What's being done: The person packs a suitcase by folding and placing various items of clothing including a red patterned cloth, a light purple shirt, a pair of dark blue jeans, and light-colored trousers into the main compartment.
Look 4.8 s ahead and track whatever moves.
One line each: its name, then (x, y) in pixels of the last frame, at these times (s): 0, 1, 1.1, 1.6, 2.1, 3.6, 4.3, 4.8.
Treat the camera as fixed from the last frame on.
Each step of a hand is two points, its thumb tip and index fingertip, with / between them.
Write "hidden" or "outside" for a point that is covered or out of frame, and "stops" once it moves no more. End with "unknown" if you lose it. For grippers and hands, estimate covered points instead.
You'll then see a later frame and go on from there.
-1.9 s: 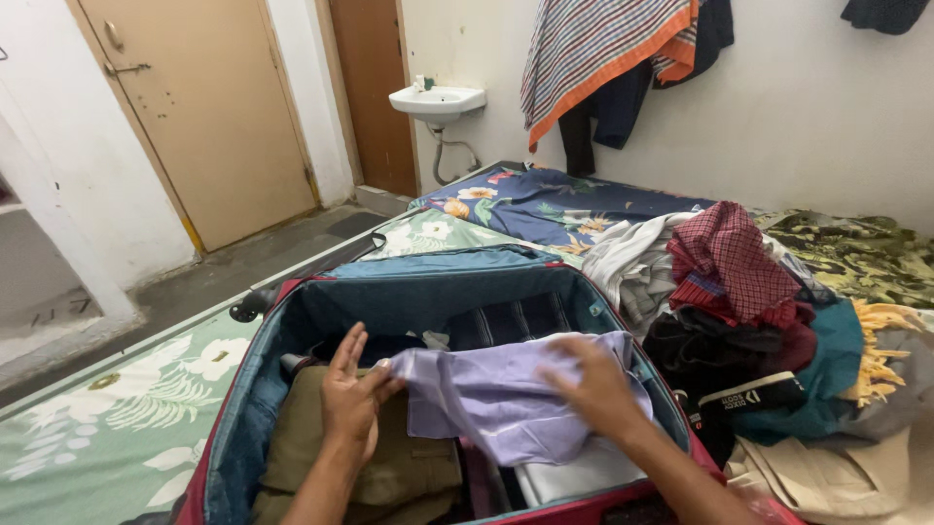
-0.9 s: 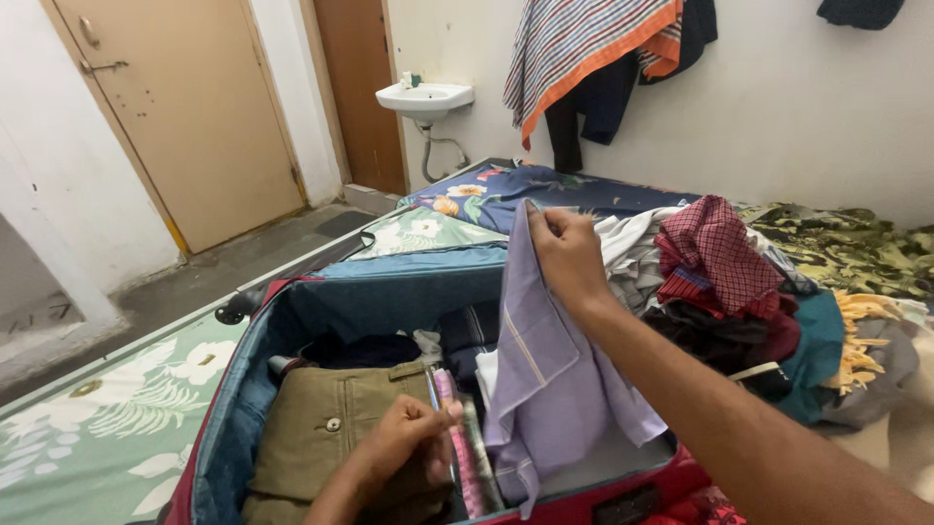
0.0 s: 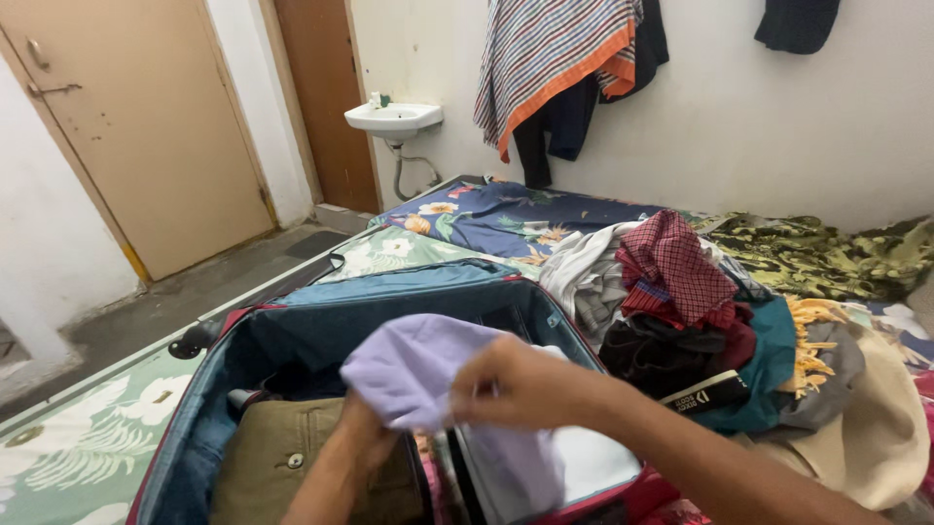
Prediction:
light purple cloth: (460, 394) (518, 352) (524, 349) (627, 242) stops
navy shirt with white stripes: (504, 318) (504, 318) (504, 318) (504, 318) (504, 318) (504, 318) (430, 319) (420, 315)
left hand: (415, 357)/(438, 349) (366, 419)/(357, 384) (371, 430)/(361, 391) (375, 430)/(365, 391) (400, 460)/(376, 396) (412, 462)/(389, 397) (412, 465)/(389, 399) (421, 462)/(387, 388)
right hand: (450, 414)/(454, 422) (543, 271)/(531, 263) (537, 276)/(526, 269) (677, 257)/(676, 241) (542, 292)/(545, 276) (445, 397)/(445, 362) (447, 352)/(456, 338) (428, 391)/(424, 384)

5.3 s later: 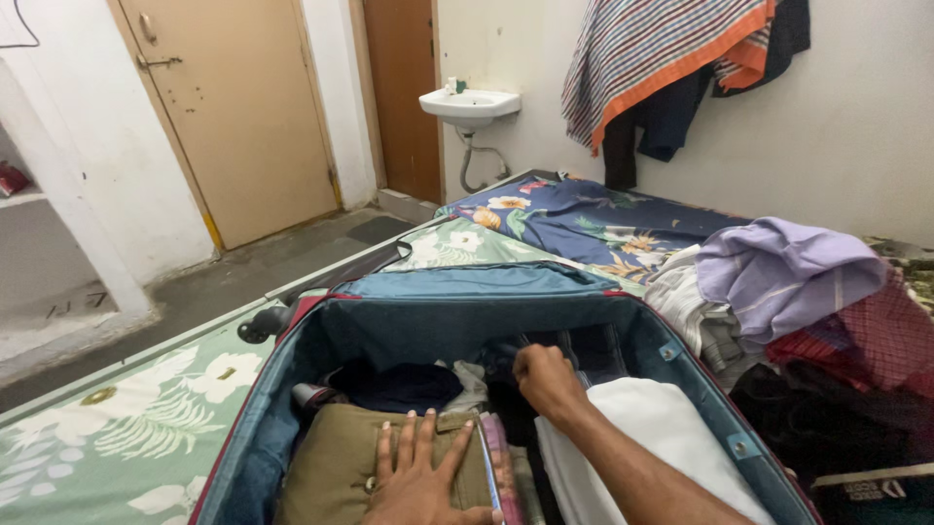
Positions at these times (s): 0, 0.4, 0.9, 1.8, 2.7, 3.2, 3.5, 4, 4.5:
navy shirt with white stripes: (562, 357) (464, 345) (533, 363) (592, 454) (596, 429) (597, 429) (577, 438) (499, 439) (471, 442)
left hand: (495, 514)/(465, 425) (482, 496)/(460, 427) (451, 461)/(450, 421) (479, 513)/(452, 429) (661, 486)/(590, 417) (568, 466)/(563, 423) (473, 426)/(481, 396) (285, 429)/(289, 388) (300, 449)/(286, 384)
right hand: (525, 372)/(516, 369) (484, 336)/(481, 326) (620, 281)/(600, 265) (652, 414)/(657, 415) (657, 412)/(626, 413) (636, 447)/(634, 409) (650, 450)/(644, 406) (641, 447)/(639, 412) (631, 442)/(644, 413)

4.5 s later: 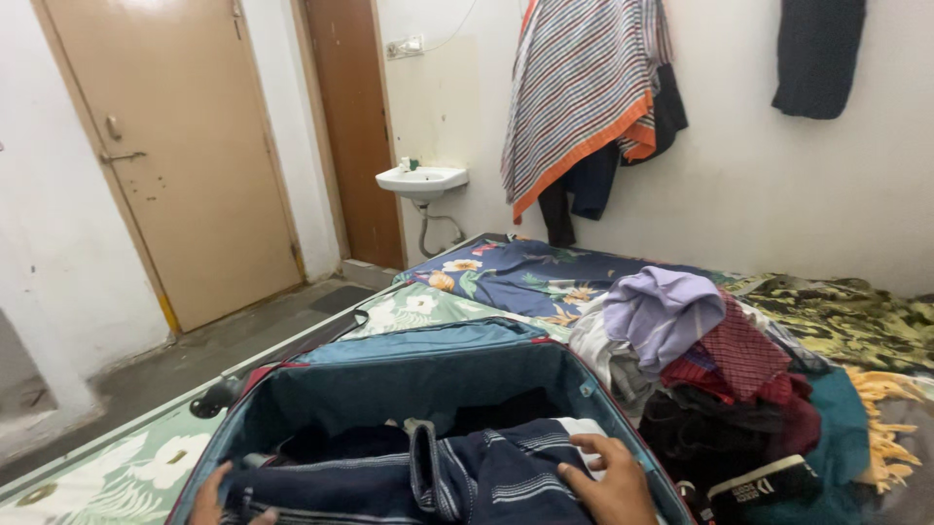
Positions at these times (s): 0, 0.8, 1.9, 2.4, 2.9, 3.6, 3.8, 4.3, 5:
navy shirt with white stripes: (423, 478) (430, 480) (426, 488) (491, 479) (516, 491) (513, 492) (508, 493) (496, 503) (482, 467)
left hand: (264, 505)/(251, 442) (271, 516)/(258, 476) (343, 521)/(357, 487) (344, 518)/(358, 485) outside/(351, 487) outside/(344, 490) outside/(352, 508) outside (198, 460)/(259, 445)
right hand: (561, 463)/(573, 437) (568, 456)/(575, 450) (474, 487)/(476, 465) (621, 373)/(607, 369) (758, 413)/(736, 417) outside/(570, 522) outside (584, 494)/(580, 472) (551, 523)/(532, 487)

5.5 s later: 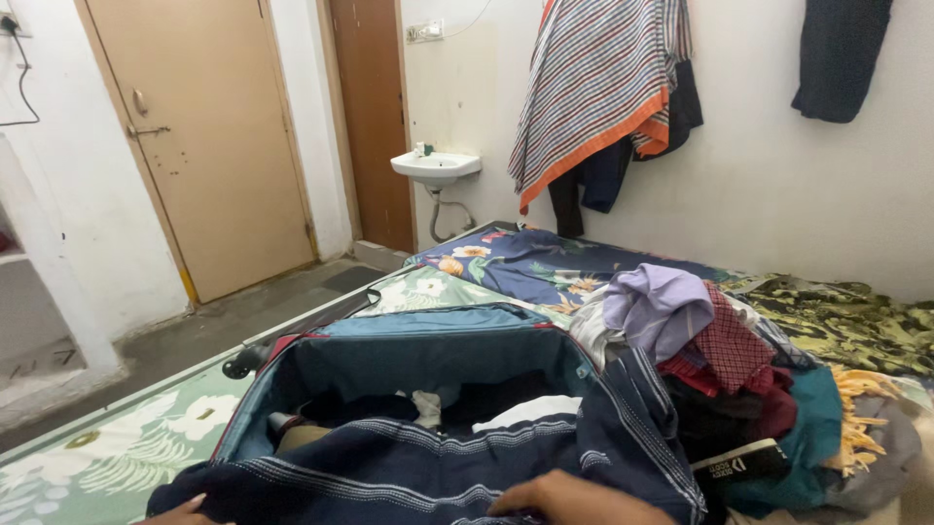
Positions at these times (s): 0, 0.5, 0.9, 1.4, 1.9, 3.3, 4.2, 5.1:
navy shirt with white stripes: (445, 470) (453, 468) (464, 471) (450, 474) (442, 477) (431, 477) (440, 410) (456, 422)
left hand: (220, 524)/(249, 511) (298, 455)/(315, 426) (291, 483)/(298, 457) (324, 464)/(342, 447) (302, 497)/(318, 481) outside/(313, 517) (268, 351)/(276, 342) (354, 384)/(351, 352)
right hand: (513, 520)/(496, 503) (564, 474)/(570, 437) (564, 471)/(570, 436) (561, 468)/(567, 434) (563, 462)/(567, 439) (598, 444)/(599, 422) (598, 321)/(606, 315) (563, 341)/(563, 332)

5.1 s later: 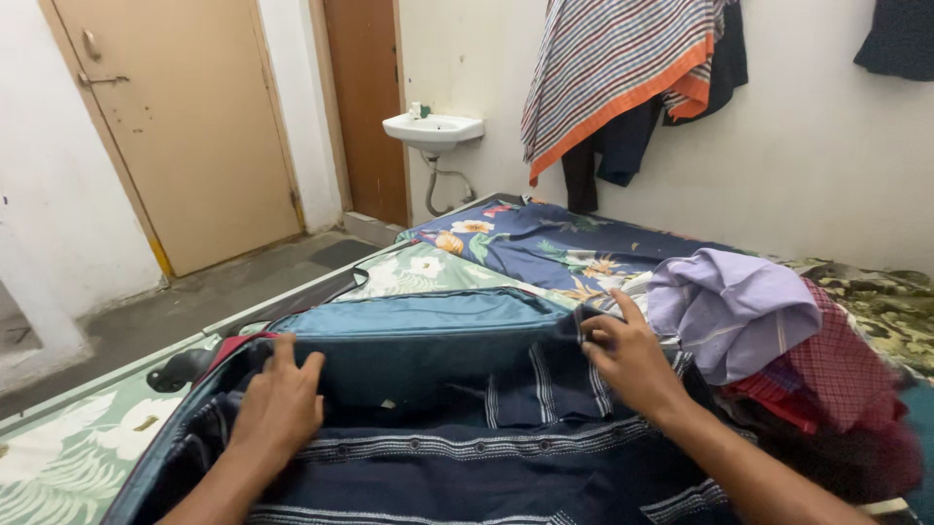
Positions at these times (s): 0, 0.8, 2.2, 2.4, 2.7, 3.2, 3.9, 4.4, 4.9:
navy shirt with white stripes: (452, 452) (450, 458) (453, 462) (446, 467) (441, 475) (420, 485) (415, 495) stops
left hand: (323, 402)/(319, 362) (377, 502)/(352, 439) (370, 505)/(349, 439) (372, 507)/(351, 438) (470, 492)/(480, 419) (534, 473)/(537, 447) (526, 470)/(532, 454) (533, 472)/(524, 466) (527, 462)/(525, 462)
right hand: (586, 347)/(586, 336) (565, 484)/(568, 456) (634, 415)/(653, 403) (633, 411)/(638, 398) (592, 449)/(581, 438) (571, 463)/(557, 451) (556, 481)/(549, 458) (536, 497)/(549, 461) (555, 486)/(550, 462)

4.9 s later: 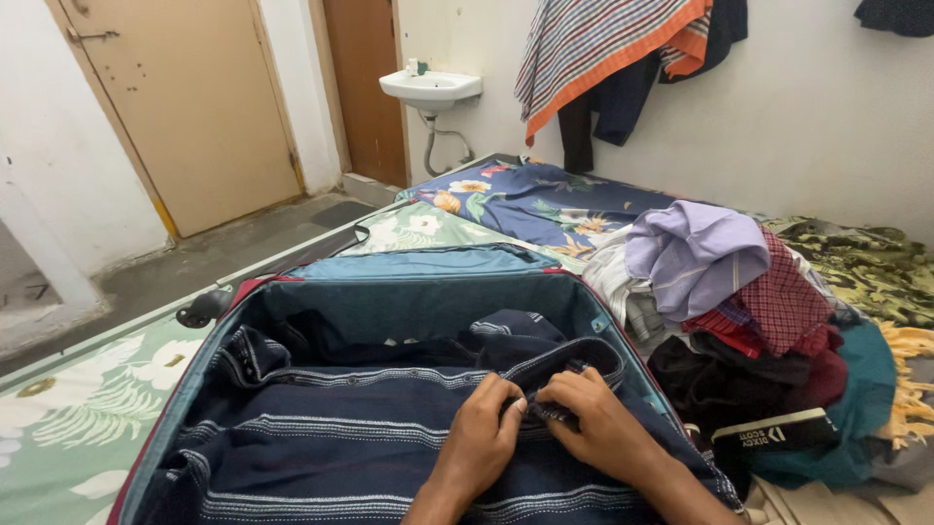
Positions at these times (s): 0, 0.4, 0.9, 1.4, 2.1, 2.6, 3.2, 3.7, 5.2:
left hand: (522, 402)/(520, 403) (523, 404)/(522, 400) (532, 414)/(524, 404) (527, 404)/(529, 398) (522, 407)/(525, 395) (518, 402)/(517, 397) (518, 401)/(525, 397) (497, 383)/(505, 372) (532, 413)/(533, 404)
right hand: (547, 425)/(543, 403) (542, 413)/(547, 398) (545, 412)/(549, 406) (531, 408)/(542, 397) (535, 415)/(543, 403) (539, 426)/(539, 404) (533, 419)/(538, 415) (532, 427)/(539, 413) (542, 390)/(545, 403)

